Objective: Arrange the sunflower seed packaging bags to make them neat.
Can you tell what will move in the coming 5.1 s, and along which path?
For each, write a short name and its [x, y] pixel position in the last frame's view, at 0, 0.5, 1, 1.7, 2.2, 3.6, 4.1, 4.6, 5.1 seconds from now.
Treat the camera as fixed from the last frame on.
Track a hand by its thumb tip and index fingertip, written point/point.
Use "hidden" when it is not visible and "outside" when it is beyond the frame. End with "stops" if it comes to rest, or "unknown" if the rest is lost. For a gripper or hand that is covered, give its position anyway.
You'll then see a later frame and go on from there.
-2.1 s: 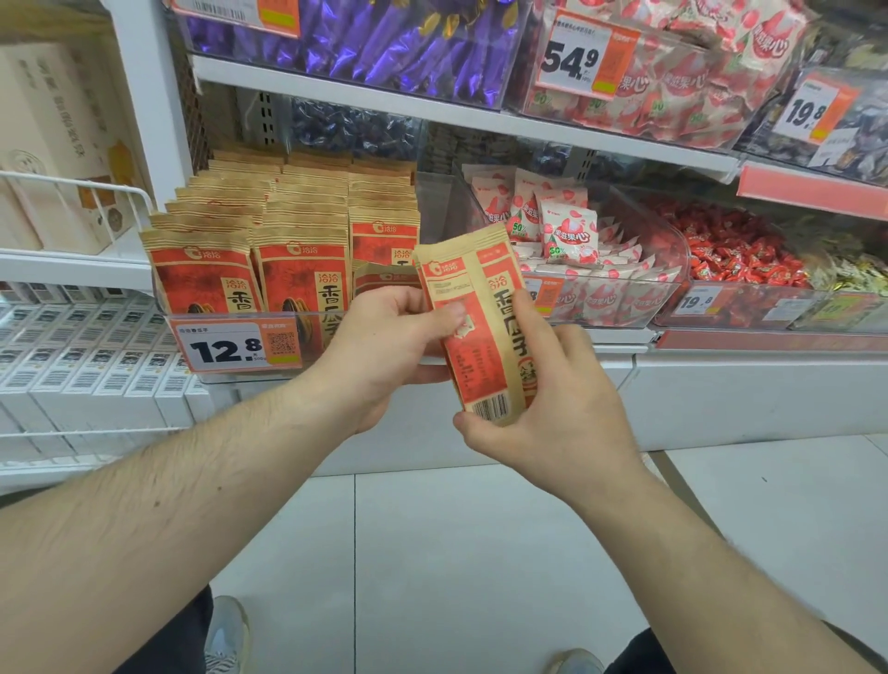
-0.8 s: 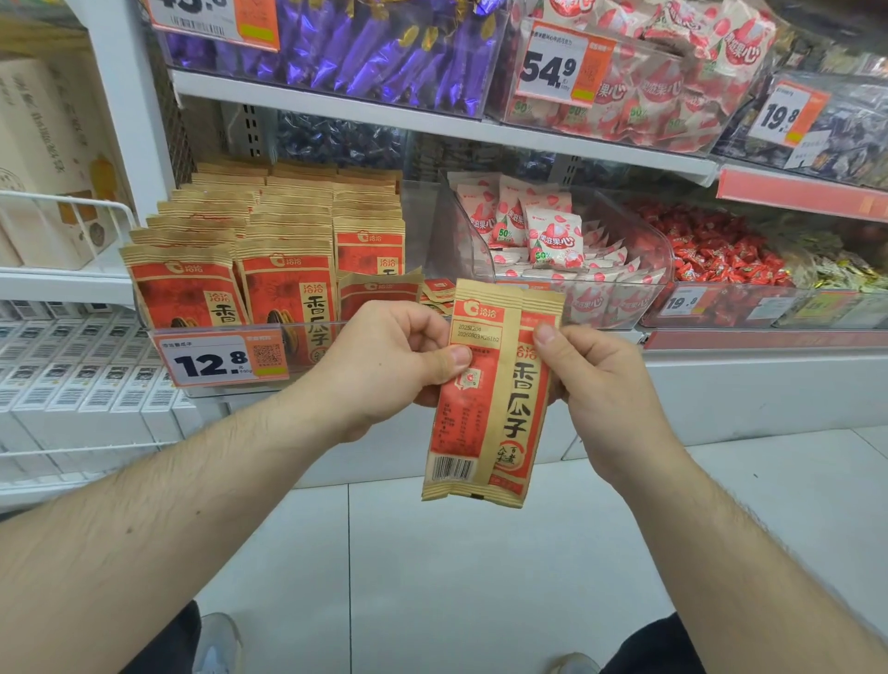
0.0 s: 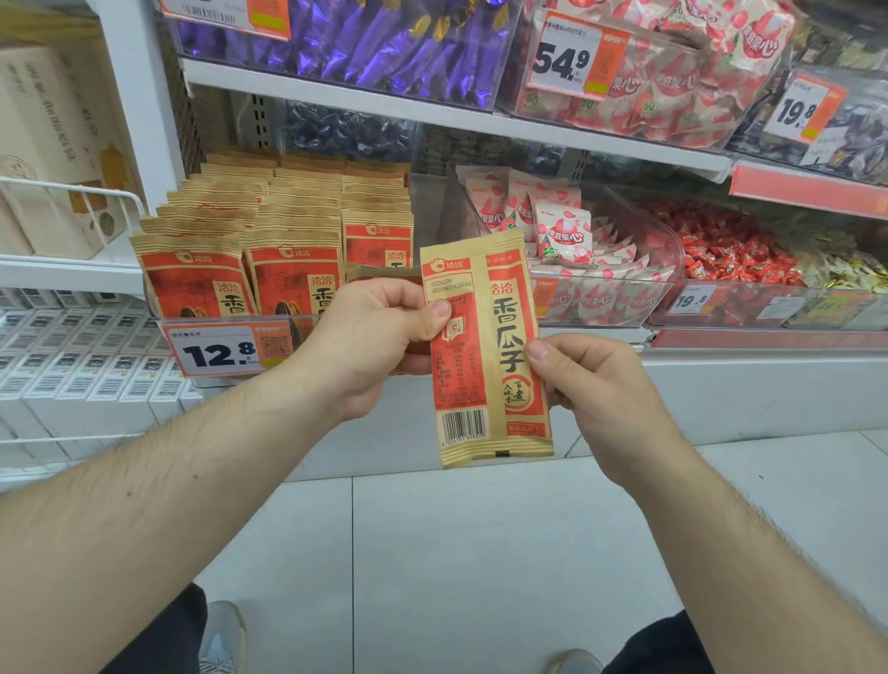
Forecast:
red and gold sunflower seed bag: [487, 349] [473, 341] [467, 352] [471, 393] [480, 416] [462, 378] [483, 356] [489, 334] [540, 332]
left hand: [447, 310]/[448, 318] [435, 300]/[439, 311] [464, 302]/[439, 305] [500, 352]/[479, 353] [512, 361]/[489, 361] [463, 300]/[462, 302] [456, 290]/[443, 295] [459, 336]/[447, 346] [492, 345]/[481, 353]
right hand: [514, 338]/[502, 367] [510, 378]/[482, 341] [470, 434]/[443, 320] [506, 349]/[489, 392] [515, 337]/[489, 365] [485, 468]/[458, 329] [471, 448]/[481, 310] [473, 362]/[557, 280] [502, 349]/[540, 310]

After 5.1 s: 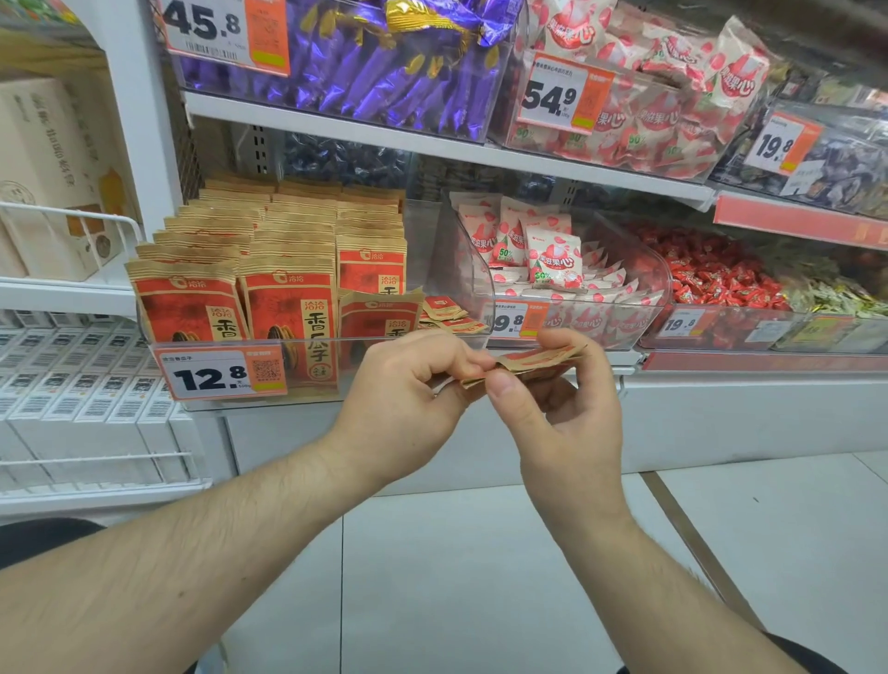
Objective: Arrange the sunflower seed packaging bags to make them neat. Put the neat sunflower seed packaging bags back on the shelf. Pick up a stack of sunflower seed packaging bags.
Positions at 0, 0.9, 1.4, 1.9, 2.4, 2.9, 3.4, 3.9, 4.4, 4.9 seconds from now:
red and gold sunflower seed bag: [524, 366] [498, 367] [523, 195] [374, 224] [348, 241] [366, 306] stops
red and gold sunflower seed bag: [377, 322] [377, 322] [377, 322] [371, 314] [362, 301] [336, 207] [425, 311] [481, 374] [485, 371] [471, 353]
left hand: [481, 373]/[471, 380] [467, 362]/[464, 362] [364, 273]/[359, 272] [364, 296]/[370, 291] [358, 274]/[367, 272] [323, 188]/[340, 179] [414, 273]/[408, 239] [461, 411]/[471, 375] [467, 401]/[476, 371] [454, 375]/[463, 353]
right hand: [490, 378]/[528, 338] [513, 369]/[518, 347] [577, 228]/[572, 223] [422, 235]/[414, 236] [386, 260]/[386, 276] [475, 154]/[414, 197] [469, 231]/[455, 248] [529, 316]/[502, 347] [525, 338]/[497, 362] [510, 357]/[480, 364]

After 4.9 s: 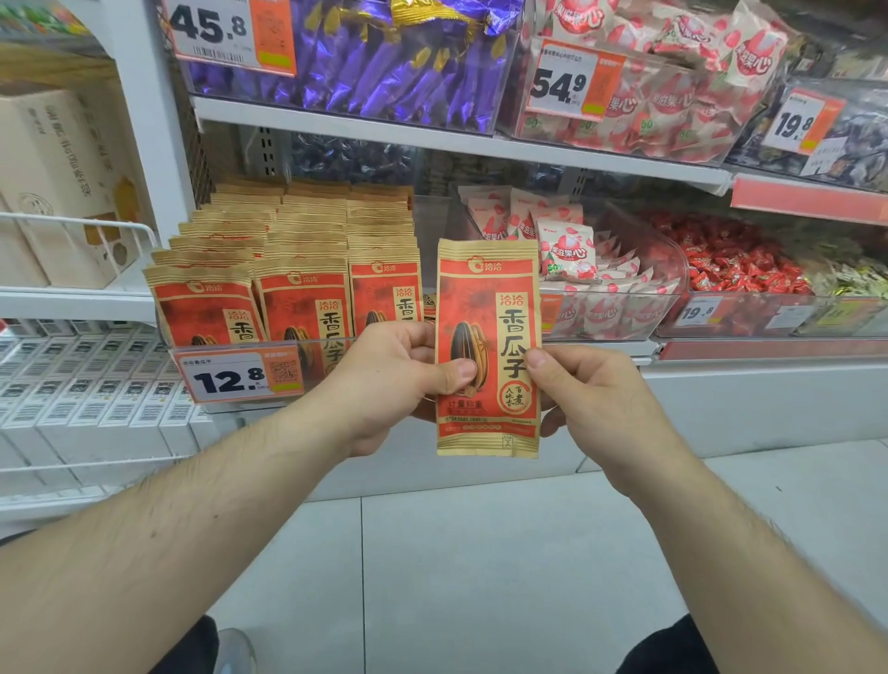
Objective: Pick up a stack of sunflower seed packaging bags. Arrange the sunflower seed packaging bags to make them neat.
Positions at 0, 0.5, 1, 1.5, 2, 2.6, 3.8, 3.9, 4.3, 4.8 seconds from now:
red and gold sunflower seed bag: [488, 347] [485, 348] [473, 345] [467, 360] [465, 398] [487, 418] [462, 367] [459, 365] [456, 360] [455, 351]
left hand: [471, 371]/[480, 349] [468, 367]/[476, 349] [457, 358]/[466, 334] [478, 337]/[451, 349] [483, 373]/[468, 376] [496, 393]/[484, 398] [470, 341]/[472, 342] [468, 337]/[475, 337] [466, 334]/[475, 318] [460, 323]/[480, 305]
right hand: [527, 351]/[498, 359] [520, 359]/[497, 364] [487, 429]/[482, 346] [455, 457]/[457, 315] [496, 352]/[479, 383] [517, 352]/[497, 379] [469, 454]/[465, 324] [474, 453]/[470, 323] [477, 449]/[467, 327] [455, 449]/[473, 319]

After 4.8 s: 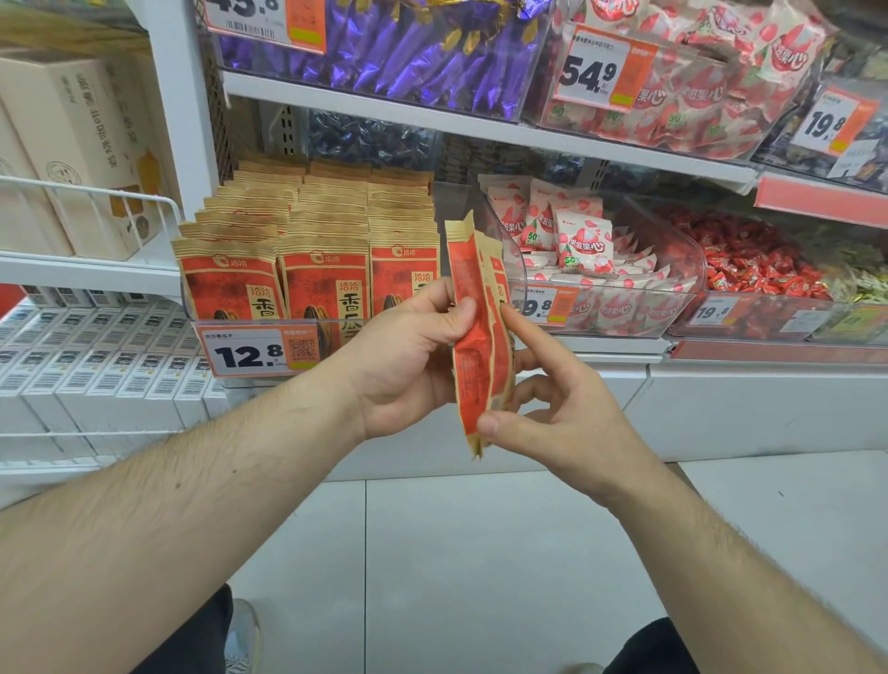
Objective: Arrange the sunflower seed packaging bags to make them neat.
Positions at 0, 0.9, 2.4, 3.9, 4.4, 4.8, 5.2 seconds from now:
red and gold sunflower seed bag: [479, 333] [509, 354] [506, 357] [485, 356] [477, 385] [493, 420] [494, 414]
left hand: [484, 307]/[502, 291] [479, 338]/[465, 345] [474, 327]/[460, 335] [470, 333]/[458, 328] [495, 330]/[476, 336] [521, 368]/[500, 370] [515, 362]/[498, 363]
right hand: [474, 431]/[495, 304] [528, 332]/[561, 279] [547, 332]/[520, 352] [471, 443]/[479, 304] [479, 401]/[469, 349] [525, 334]/[514, 392] [514, 362]/[496, 379]

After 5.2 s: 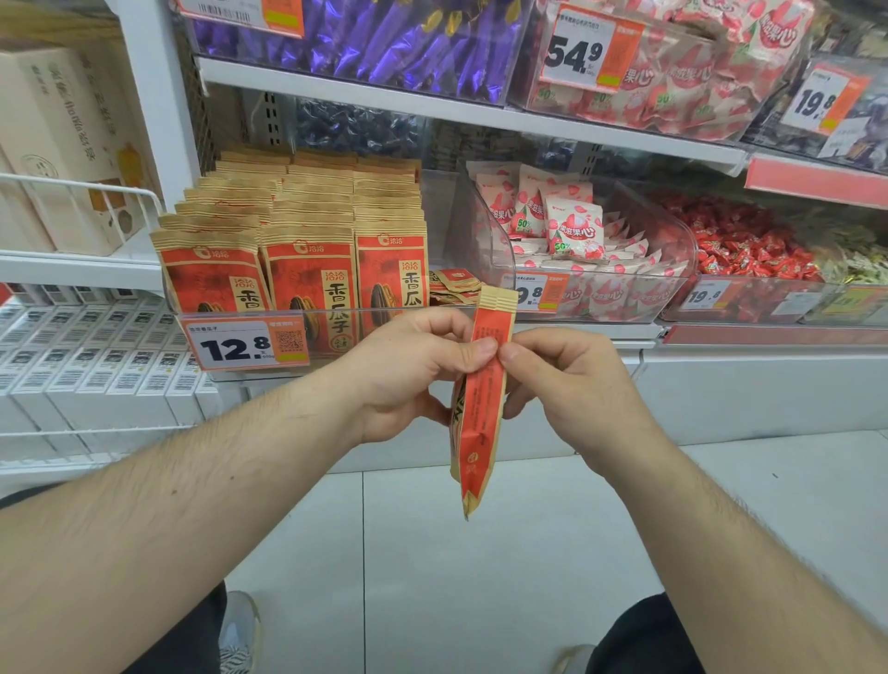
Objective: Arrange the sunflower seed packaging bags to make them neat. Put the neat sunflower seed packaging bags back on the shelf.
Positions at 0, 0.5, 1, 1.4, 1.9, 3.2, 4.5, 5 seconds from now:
red and gold sunflower seed bag: [480, 400] [472, 388] [456, 352] [447, 343] [481, 318] [484, 303] [380, 284] [387, 288]
left hand: [500, 348]/[483, 350] [492, 336]/[473, 339] [468, 294]/[465, 295] [462, 283]/[459, 285] [473, 302]/[448, 303] [445, 288]/[460, 276] [365, 306]/[344, 193] [375, 306]/[365, 211]
right hand: [501, 348]/[482, 366] [491, 382]/[471, 341] [470, 450]/[458, 310] [462, 445]/[463, 303] [458, 412]/[509, 271] [518, 320]/[505, 304] [401, 252]/[397, 253] [399, 264]/[396, 263]

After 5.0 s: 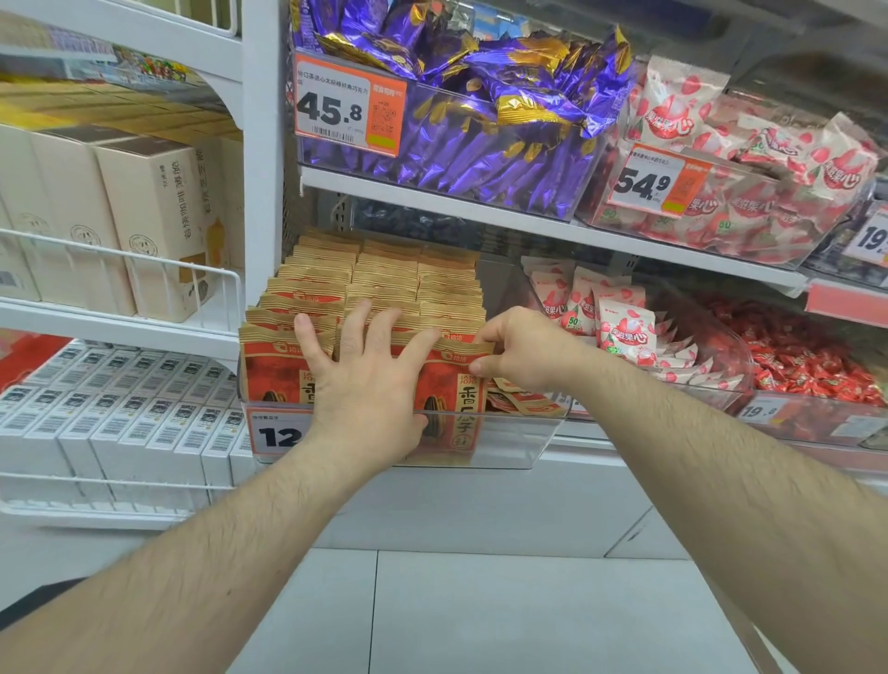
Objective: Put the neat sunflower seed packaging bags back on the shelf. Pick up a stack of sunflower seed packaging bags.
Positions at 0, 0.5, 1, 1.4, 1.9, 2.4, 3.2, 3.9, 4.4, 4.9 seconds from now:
red and gold sunflower seed bag: hidden [509, 379] [505, 356] [561, 300] [556, 524] [592, 512] [873, 527] outside outside outside
left hand: [432, 406]/[436, 315] [441, 404]/[438, 315] [439, 405]/[434, 314] [494, 398]/[472, 294] [555, 495]/[551, 499] [554, 483]/[558, 499] [828, 487]/[826, 481] outside outside outside
right hand: [460, 365]/[455, 362] [517, 390]/[505, 380] [517, 351]/[515, 355] [618, 256]/[603, 255] [602, 472]/[598, 462] [624, 485]/[627, 473] outside/[885, 532] outside outside outside

